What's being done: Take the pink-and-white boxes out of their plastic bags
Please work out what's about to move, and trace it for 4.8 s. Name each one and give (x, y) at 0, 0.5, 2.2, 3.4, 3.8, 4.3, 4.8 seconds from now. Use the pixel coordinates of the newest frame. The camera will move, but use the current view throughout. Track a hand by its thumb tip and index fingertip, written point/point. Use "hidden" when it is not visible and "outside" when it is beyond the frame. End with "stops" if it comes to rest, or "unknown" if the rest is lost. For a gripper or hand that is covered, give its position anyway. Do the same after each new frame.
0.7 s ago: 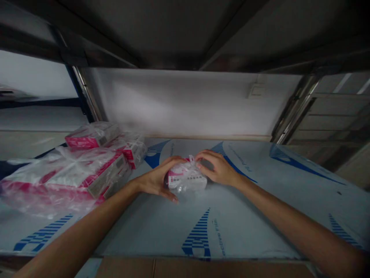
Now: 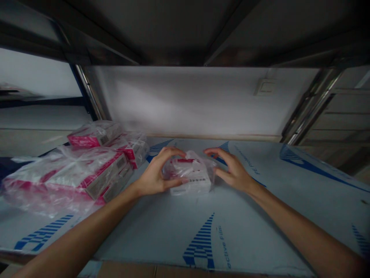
pink-and-white box: (190, 175) (190, 175) (189, 175) (207, 157) (233, 146) (234, 152) (248, 152)
clear plastic bag: (190, 171) (193, 176) (187, 185) (193, 184) (206, 173) (204, 170) (194, 164)
left hand: (187, 179)/(185, 160) (174, 159)/(164, 167) (178, 190)/(174, 165) (183, 201)/(186, 167) (190, 195)/(192, 166) (185, 187)/(188, 168) (180, 180)/(174, 170)
right hand: (212, 168)/(205, 156) (219, 160)/(231, 161) (195, 164)/(192, 158) (221, 161)/(216, 143) (244, 141)/(241, 146) (229, 162)/(227, 149) (216, 171)/(216, 167)

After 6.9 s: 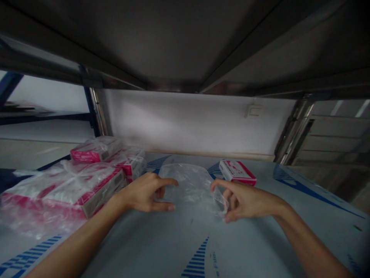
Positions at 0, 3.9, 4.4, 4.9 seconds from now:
clear plastic bag: (192, 187) (190, 194) (190, 196) (189, 192)
left hand: (173, 205)/(176, 188) (180, 207)/(187, 188) (180, 208)/(187, 190) (173, 186)/(175, 173)

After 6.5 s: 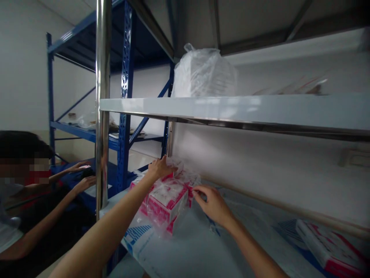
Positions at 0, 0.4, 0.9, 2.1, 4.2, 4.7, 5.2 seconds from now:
clear plastic bag: (244, 213) (232, 210) hidden (242, 206) stops
pink-and-white box: (170, 168) (187, 168) (263, 227) (284, 277) (282, 271) (284, 272) (276, 255)
clear plastic bag: (173, 165) (190, 167) (264, 223) (285, 272) (285, 267) (286, 265) (284, 254)
left hand: (176, 168)/(167, 158) (191, 173)/(188, 154) (254, 239)/(253, 206) (267, 268)/(272, 245) (259, 258)/(257, 255) (263, 271)/(266, 253) outside/(273, 249)
right hand: (195, 192)/(191, 191) (225, 206)/(220, 202) unknown

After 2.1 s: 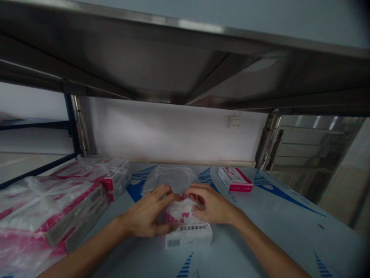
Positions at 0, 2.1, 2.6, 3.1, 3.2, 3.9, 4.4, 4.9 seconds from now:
pink-and-white box: (187, 223) (185, 220) (185, 221) (182, 210) (173, 217) (185, 222) (187, 224) (189, 222)
clear plastic bag: (187, 219) (186, 217) (187, 215) (187, 206) (178, 207) (188, 222) (189, 233) (185, 239)
left hand: (175, 225)/(182, 203) (169, 221)/(169, 219) (170, 231)/(176, 213) (171, 243)/(181, 206) (171, 242)/(179, 202) (174, 237)/(179, 198) (169, 248)/(180, 199) (172, 234)/(179, 186)

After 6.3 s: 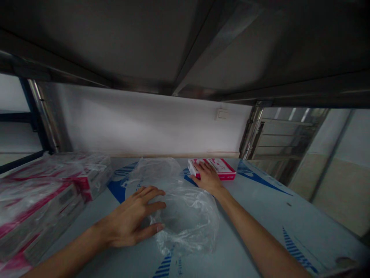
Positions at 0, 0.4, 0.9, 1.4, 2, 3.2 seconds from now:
clear plastic bag: (186, 220) (181, 217) (181, 224) (159, 256) (158, 188) (157, 164)
left hand: (162, 229)/(169, 210) (154, 202)/(162, 189) (156, 210)/(152, 214) (119, 263)/(111, 259) (115, 215)/(128, 200) (151, 157)/(148, 143)
right hand: (191, 177)/(194, 163) (192, 173)/(194, 163) (206, 222)/(197, 206) (211, 262)/(208, 260) (196, 214)/(198, 219) (163, 155)/(168, 145)

